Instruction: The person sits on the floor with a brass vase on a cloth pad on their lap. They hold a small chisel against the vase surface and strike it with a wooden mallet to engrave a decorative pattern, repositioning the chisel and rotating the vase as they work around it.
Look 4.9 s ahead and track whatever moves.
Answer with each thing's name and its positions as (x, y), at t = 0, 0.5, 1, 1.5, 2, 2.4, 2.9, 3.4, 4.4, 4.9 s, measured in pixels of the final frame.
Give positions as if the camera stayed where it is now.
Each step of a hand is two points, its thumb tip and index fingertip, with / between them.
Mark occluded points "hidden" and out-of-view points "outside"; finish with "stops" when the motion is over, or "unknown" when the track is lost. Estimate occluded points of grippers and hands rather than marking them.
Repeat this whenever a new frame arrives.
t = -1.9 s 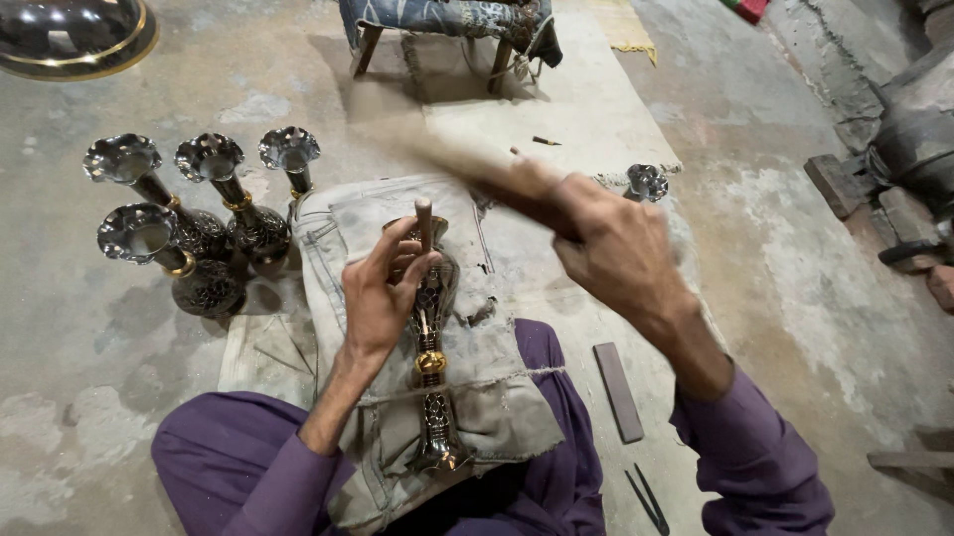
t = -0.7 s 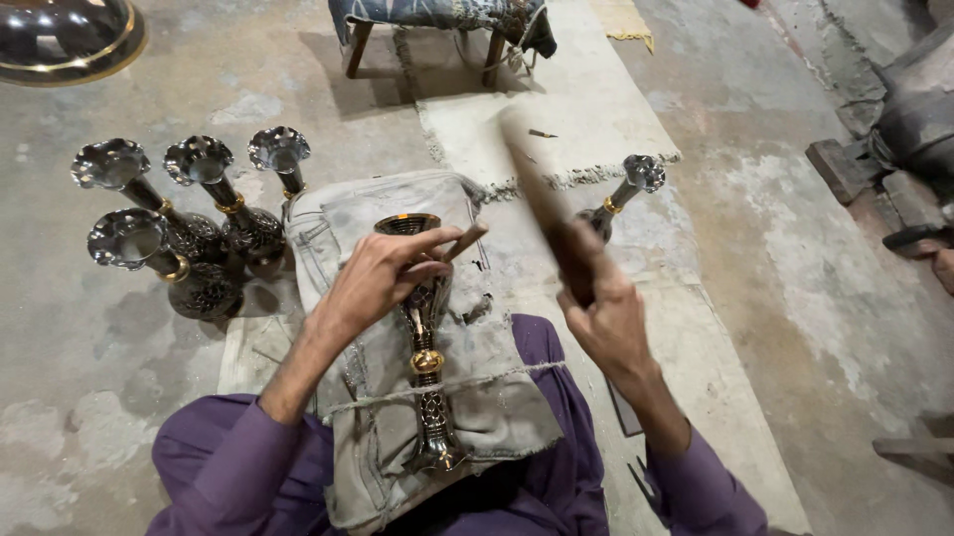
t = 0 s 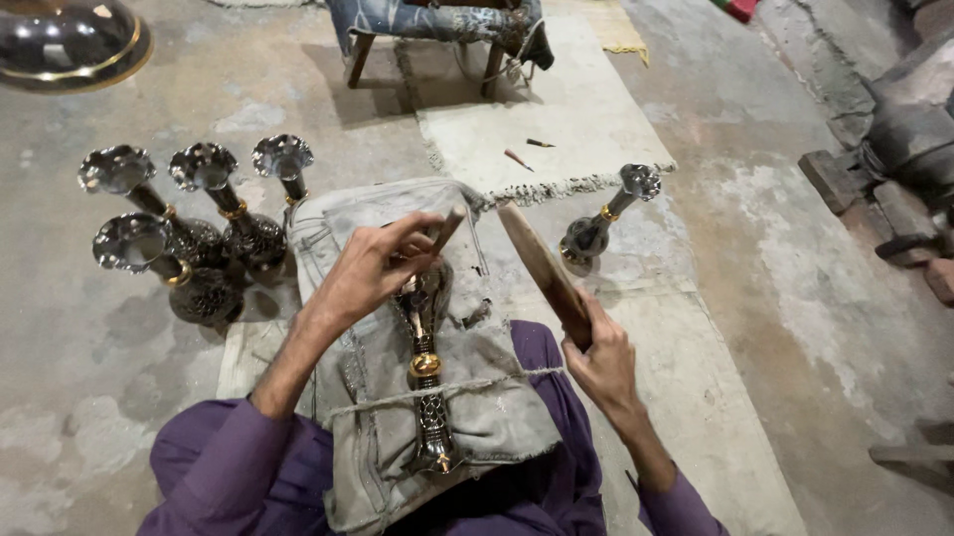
wooden mallet stick: (549, 278) (570, 228) (561, 203) (555, 187) (509, 193) (508, 213) (498, 219) (525, 243) (576, 240) (568, 220)
small chisel: (443, 238) (455, 238) (455, 241) (449, 239) (431, 240) (414, 250) (419, 254) (452, 251) (434, 231) (459, 247)
left hand: (433, 260)/(444, 217) (438, 267)/(456, 221) (441, 269)/(453, 226) (435, 266)/(447, 221) (431, 263)/(431, 223) (422, 263)/(409, 232) (424, 269)/(410, 233) (438, 275)/(448, 240) (427, 260)/(436, 218) (441, 271)/(460, 230)
right hand: (571, 337)/(577, 283) (588, 295)/(597, 234) (578, 263)/(581, 197) (562, 250)/(570, 189) (558, 238)/(551, 176) (556, 217)/(506, 174) (545, 219)/(506, 183) (565, 255)/(560, 221) (552, 326)/(571, 273) (557, 302)/(579, 266)

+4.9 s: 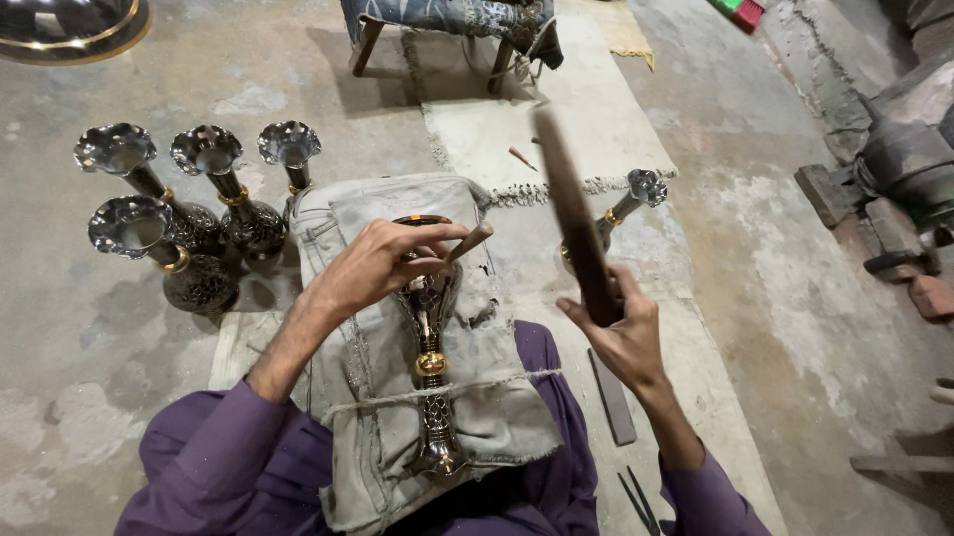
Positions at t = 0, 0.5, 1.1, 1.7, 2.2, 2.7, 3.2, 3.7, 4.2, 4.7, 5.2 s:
wooden mallet stick: (575, 223) (537, 224) (567, 198) (555, 191) (514, 209) (445, 194) (440, 185) (461, 207) (527, 250) (550, 294) (417, 477)
small chisel: (465, 246) (466, 246) (458, 247) (444, 247) (433, 245) (405, 254) (405, 265) (426, 260) (455, 272) (408, 263) (318, 289)
left hand: (446, 269)/(468, 229) (447, 271)/(466, 232) (440, 272)/(453, 231) (434, 271)/(444, 231) (429, 271)/(428, 230) (422, 274)/(400, 238) (421, 281)/(394, 247) (427, 283)/(420, 244) (440, 292)/(457, 260) (406, 283)/(406, 249) (337, 313)/(311, 277)
right hand: (561, 304)/(583, 270) (563, 287)/(583, 253) (558, 286)/(580, 250) (587, 260)/(587, 200) (555, 245)/(536, 191) (522, 214)/(475, 176) (536, 219)/(495, 170) (538, 241)/(512, 197) (557, 276)/(556, 241) (558, 348)/(551, 314) (486, 472)/(469, 433)

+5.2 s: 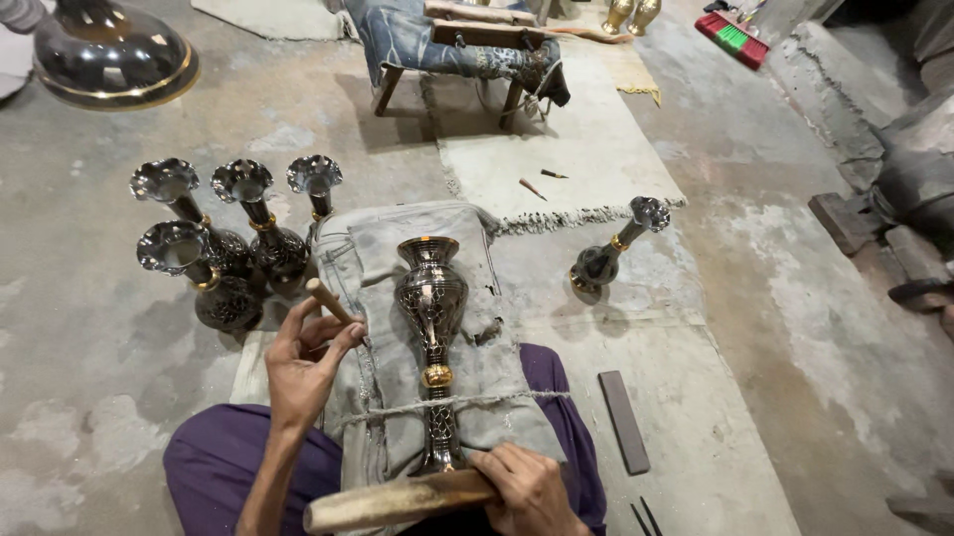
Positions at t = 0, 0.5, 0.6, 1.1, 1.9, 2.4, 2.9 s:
wooden mallet stick: (425, 497) (498, 398) (564, 375) (558, 287) (564, 250) (568, 249) (553, 250)
small chisel: (335, 308) (400, 256) (420, 255) (472, 266) (472, 271) (469, 273) (455, 272)
left hand: (352, 331)/(329, 297) (409, 285)/(397, 240) (424, 282)/(421, 239) (453, 292)/(474, 253) (458, 294)/(471, 256) (456, 293)/(467, 257) (446, 293)/(451, 252)
right hand: (493, 495)/(476, 454) (502, 458)/(502, 421) (520, 430)/(528, 406) (544, 375)/(562, 341) (570, 325)/(587, 294) (572, 322)/(588, 293) (576, 314)/(596, 273)

